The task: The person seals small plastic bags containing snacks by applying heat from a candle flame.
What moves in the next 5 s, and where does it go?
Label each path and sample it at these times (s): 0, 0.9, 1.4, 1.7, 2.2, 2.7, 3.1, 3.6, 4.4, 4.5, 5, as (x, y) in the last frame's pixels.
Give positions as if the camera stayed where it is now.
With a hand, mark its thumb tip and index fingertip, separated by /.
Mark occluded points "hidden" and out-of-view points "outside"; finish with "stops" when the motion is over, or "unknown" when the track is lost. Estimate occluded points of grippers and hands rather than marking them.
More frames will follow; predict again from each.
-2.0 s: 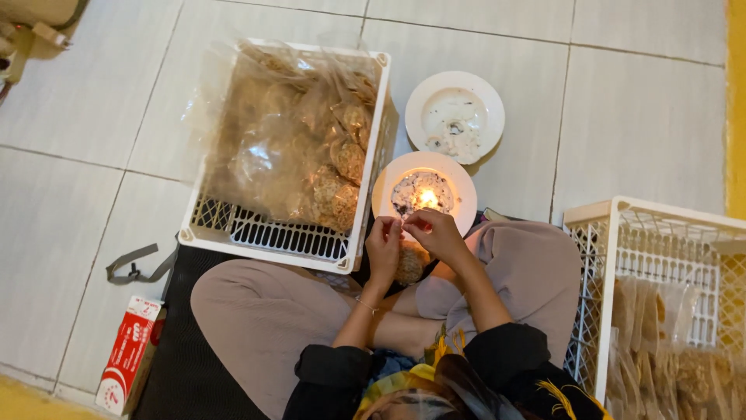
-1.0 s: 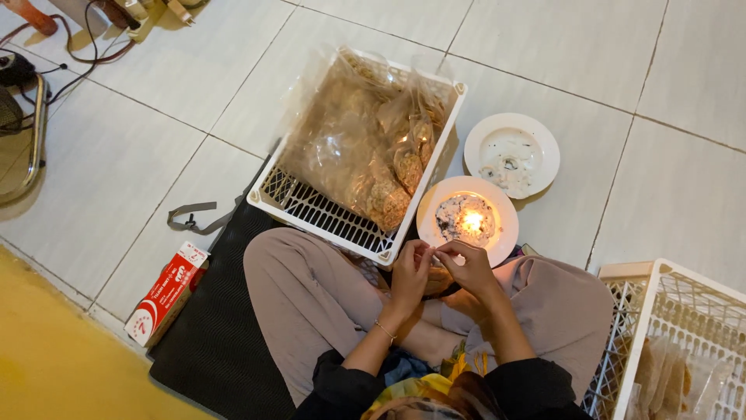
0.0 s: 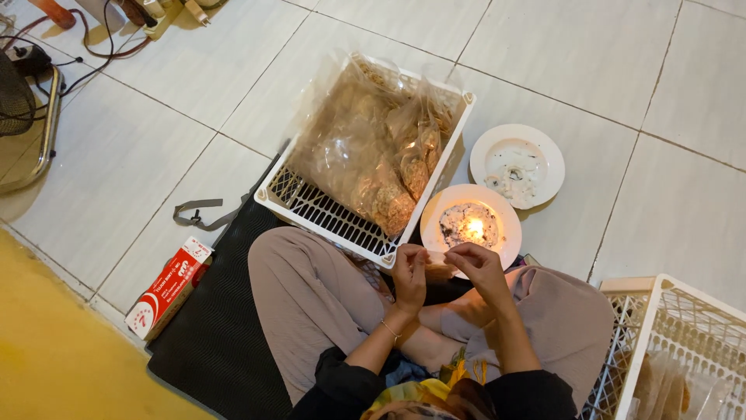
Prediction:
left hand: (423, 250)/(422, 253) (441, 257)/(437, 253) (429, 262)/(426, 262) (431, 261)/(428, 262) (429, 261)/(428, 258) (421, 259)/(420, 259) (421, 263)/(421, 262) (418, 265)/(418, 266) (422, 267)/(420, 263) (423, 267)/(421, 265) (432, 273)/(433, 264)
right hand: (452, 255)/(447, 254) (449, 257)/(441, 259) (450, 257)/(445, 252) (447, 264)/(445, 251) (441, 265)/(436, 254) (433, 263)/(433, 258) (430, 265)/(430, 261) (433, 266)/(432, 262) (435, 273)/(425, 258) (433, 274)/(425, 254) (450, 266)/(447, 262)

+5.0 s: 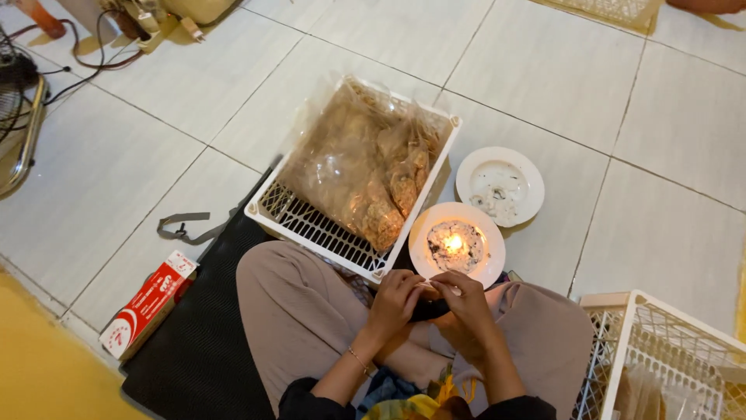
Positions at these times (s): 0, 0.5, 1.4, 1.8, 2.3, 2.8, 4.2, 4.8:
small clear plastic bag of snacks: (429, 293) (449, 288) (445, 294) (449, 292) (452, 292) (455, 289) (453, 291) (448, 300)
left hand: (419, 290)/(420, 282) (436, 267)/(435, 265) (436, 254)/(436, 257) (448, 244)/(445, 249) (450, 244)/(446, 250) (452, 244)/(450, 252) (451, 248)/(448, 254) (455, 259)/(450, 263)
right hand: (436, 284)/(434, 279) (463, 274)/(463, 269) (470, 270)/(465, 273) (479, 266)/(473, 268) (482, 265)/(476, 265) (486, 263)/(480, 267) (479, 273)/(474, 273) (463, 273)/(466, 282)

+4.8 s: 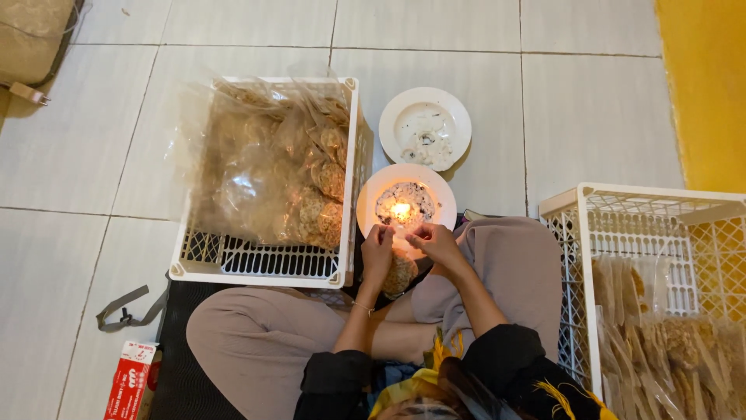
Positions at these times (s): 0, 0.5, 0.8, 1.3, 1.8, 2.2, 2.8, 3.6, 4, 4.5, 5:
small clear plastic bag of snacks: (401, 267) (405, 272) (407, 271) (406, 269) (406, 269) (407, 270) (402, 274) (418, 263) stops
right hand: (406, 236)/(413, 241) (409, 234)/(413, 235) (413, 232)/(414, 215) (410, 233)/(411, 214) (410, 238)/(412, 237) (412, 240)/(412, 240) (421, 237)/(414, 248) (432, 223)/(433, 230) stops

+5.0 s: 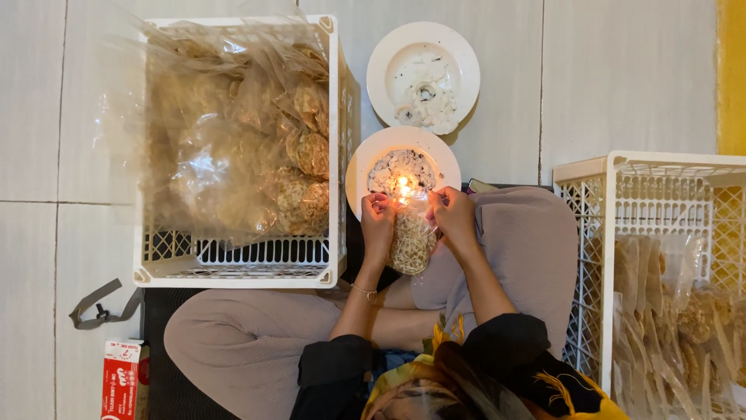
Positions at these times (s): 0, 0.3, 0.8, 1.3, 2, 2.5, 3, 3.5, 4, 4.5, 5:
small clear plastic bag of snacks: (411, 237) (408, 243) (403, 250) (408, 254) (415, 256) (416, 258) (416, 259) (406, 250) (406, 241) (409, 236) (412, 233)
left hand: (392, 202)/(384, 197) (390, 202)/(382, 198) (387, 205)/(391, 210) (394, 210)/(396, 214) (405, 214)/(404, 218) (406, 214)/(403, 220) (407, 214)/(406, 218) (392, 206)/(392, 209) (390, 200)/(387, 197) (389, 199)/(382, 196) (393, 192)/(385, 192)
right hand: (430, 192)/(429, 201) (428, 200)/(425, 204) (414, 217)/(411, 217) (411, 210)/(409, 215) (410, 208)/(409, 216) (411, 212)/(410, 200) (412, 216)/(409, 195) (413, 209)/(410, 195) (425, 201)/(419, 196) (425, 196)/(425, 190) (428, 187)/(429, 182)

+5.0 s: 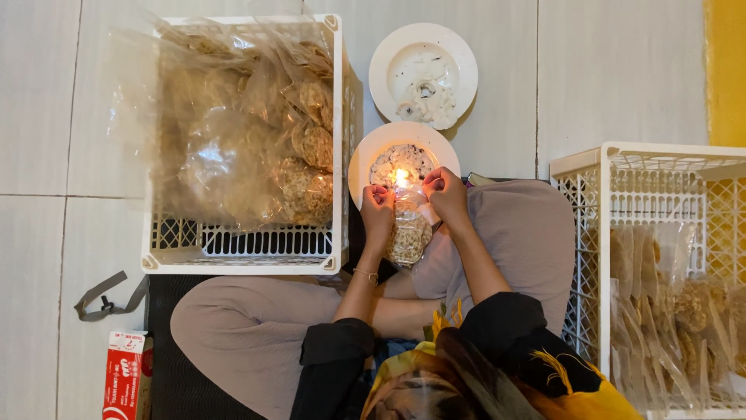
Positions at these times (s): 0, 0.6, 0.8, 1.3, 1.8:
small clear plastic bag of snacks: (409, 231) (411, 235) (410, 238) (395, 249) (393, 252)
left hand: (391, 191)/(383, 191) (396, 197)/(390, 196) (397, 199)/(392, 200) (381, 215)/(377, 212) (380, 222)/(377, 221)
right hand: (425, 186)/(426, 182) (429, 197)/(429, 192) (424, 198)/(422, 198) (403, 219)/(403, 222) (389, 226)/(390, 229)

